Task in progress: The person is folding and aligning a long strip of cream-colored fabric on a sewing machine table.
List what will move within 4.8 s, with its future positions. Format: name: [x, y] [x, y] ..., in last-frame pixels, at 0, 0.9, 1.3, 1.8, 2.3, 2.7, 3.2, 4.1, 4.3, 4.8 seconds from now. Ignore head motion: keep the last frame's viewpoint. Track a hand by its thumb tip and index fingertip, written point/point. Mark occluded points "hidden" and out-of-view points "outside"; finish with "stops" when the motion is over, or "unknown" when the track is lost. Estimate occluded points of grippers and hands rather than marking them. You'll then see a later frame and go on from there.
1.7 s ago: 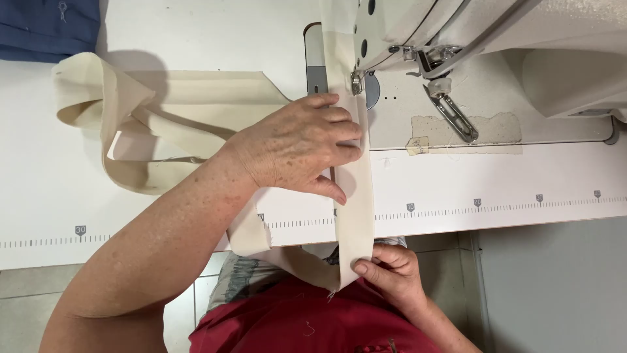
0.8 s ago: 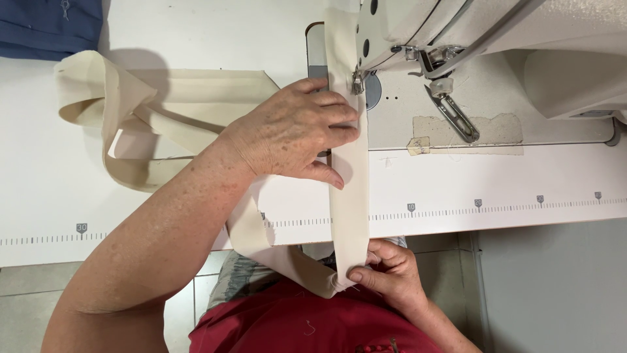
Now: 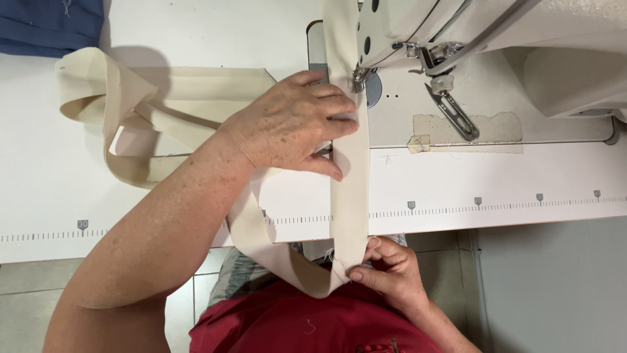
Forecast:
long cream fabric strip: [350, 204] [359, 243] [364, 244] [363, 202] [356, 189] [355, 146] [354, 164] [354, 162] [353, 158] [353, 151]
left hand: [337, 181]/[351, 127] [276, 315]/[273, 293] [358, 284]/[345, 272] [350, 286]/[370, 237] [338, 210]/[352, 162] [340, 233]/[362, 181] [329, 285]/[342, 232] [329, 288]/[354, 227] [331, 282]/[353, 222] [334, 274]/[357, 207]
right hand: [351, 275]/[357, 261] [361, 283]/[360, 262] [351, 300]/[361, 272] [379, 284]/[377, 263] [405, 116]/[374, 119] [390, 117]/[367, 118] [393, 118]/[366, 119] [384, 128]/[359, 131] stops

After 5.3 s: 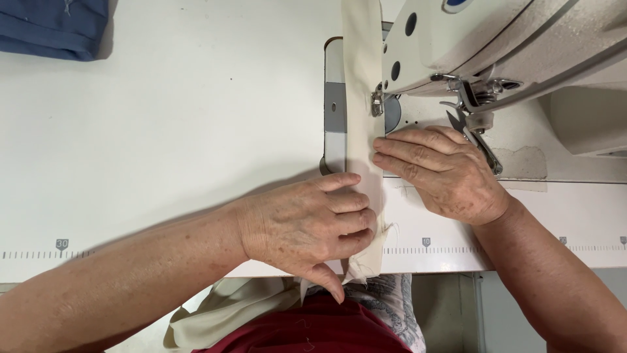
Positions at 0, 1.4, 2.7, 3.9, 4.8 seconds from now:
long cream fabric strip: [368, 182] [366, 217] [358, 263] [364, 266] [316, 248]
left hand: [340, 309]/[364, 230] [350, 263]/[372, 191] [345, 332]/[354, 308] [351, 285]/[364, 237] [350, 207]/[368, 183]
right hand: [397, 159]/[373, 158] [409, 145]/[375, 144] [348, 293]/[349, 287] [363, 308]/[363, 281] [386, 263]/[392, 241]

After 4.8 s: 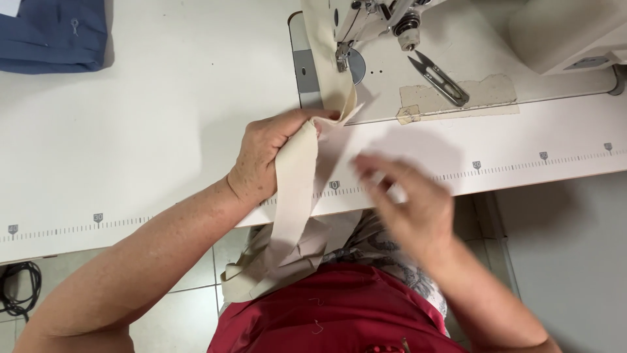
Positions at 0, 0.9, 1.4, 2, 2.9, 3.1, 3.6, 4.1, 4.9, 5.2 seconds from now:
long cream fabric strip: [297, 176] [352, 195] [342, 125] [337, 118] [346, 151] [350, 165] [347, 166] [342, 166] [332, 163] [326, 172]
left hand: [317, 135]/[331, 115] [334, 189]/[353, 157] [340, 189]/[352, 151] [348, 199]/[346, 150] [349, 162]/[346, 125] [348, 155]/[347, 120] [347, 143]/[349, 106] [346, 132]/[345, 96] [342, 119]/[342, 83] [345, 131]/[322, 101]
right hand: [360, 182]/[361, 161] [381, 111]/[353, 122] [375, 111]/[350, 116] [375, 107]/[348, 111] [407, 98]/[365, 81] [409, 92]/[368, 80] [396, 83]/[374, 79] [397, 84]/[375, 80] [375, 107]/[350, 112] [368, 106]/[345, 115]

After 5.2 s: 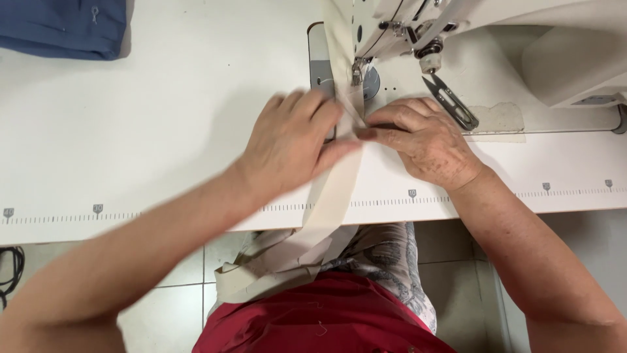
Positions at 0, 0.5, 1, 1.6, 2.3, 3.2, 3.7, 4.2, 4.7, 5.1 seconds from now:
long cream fabric strip: [335, 184] [329, 198] [407, 227] [361, 196] [360, 191] [360, 180] [355, 161] [356, 174] [351, 156] [351, 161]
left hand: [360, 145]/[338, 114] [285, 264]/[287, 239] [405, 347]/[417, 320] [337, 124]/[376, 136] [348, 119]/[369, 132] [355, 166]/[362, 135] [349, 164]/[351, 133] [357, 176]/[358, 150] [329, 105]/[333, 89] [332, 103]/[331, 90]
right hand: [383, 123]/[360, 129] [409, 162]/[399, 161] [415, 244]/[402, 230] [367, 268]/[371, 241] [365, 270]/[377, 235] [398, 191]/[397, 175] [381, 111]/[360, 114] [384, 114]/[361, 115] [363, 121]/[366, 104] [350, 119]/[353, 107]

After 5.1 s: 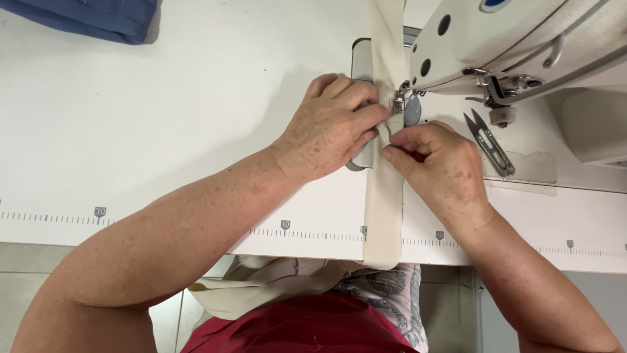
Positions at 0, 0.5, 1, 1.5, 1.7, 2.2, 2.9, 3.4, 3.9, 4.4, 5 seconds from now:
long cream fabric strip: [384, 196] [386, 196] [393, 202] [391, 205] [392, 205] [397, 206] [409, 209] [412, 208] [411, 205] [410, 205] [396, 210]
left hand: [373, 132]/[375, 119] [384, 130]/[388, 130] [385, 127]/[387, 131] [387, 138]/[381, 143] [389, 142]/[382, 144] [382, 137]/[383, 137] [391, 110]/[387, 110] [395, 98]/[395, 99] [375, 96]/[378, 91] [390, 97]/[381, 102] [392, 133]/[391, 128]
right hand: [389, 152]/[395, 140] [392, 147]/[402, 141] [399, 155]/[404, 147] [411, 172]/[406, 164] [413, 178]/[407, 168] [412, 158]/[412, 152] [444, 126]/[437, 125] [449, 115]/[434, 121] [456, 115]/[442, 118] [456, 116]/[444, 119] [412, 154]/[410, 152]

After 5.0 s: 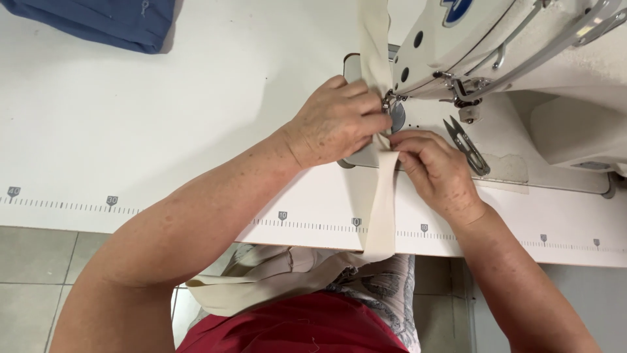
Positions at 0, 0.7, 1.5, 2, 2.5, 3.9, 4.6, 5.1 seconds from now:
long cream fabric strip: [383, 201] [377, 201] [379, 199] [378, 200] [350, 202] [340, 209] [370, 212] [371, 204]
left hand: [379, 133]/[378, 128] [377, 147]/[370, 150] [364, 168]/[373, 157] [382, 173]/[369, 164] [402, 167]/[388, 159] [382, 159]/[383, 164] [356, 202]/[382, 170] [357, 216]/[381, 163]
right hand: [396, 150]/[395, 148] [392, 158]/[390, 156] [411, 161]/[396, 163] [376, 216]/[389, 213] [355, 211]/[363, 187] [359, 248]/[365, 214] [418, 169]/[403, 156] [405, 154]/[392, 154]

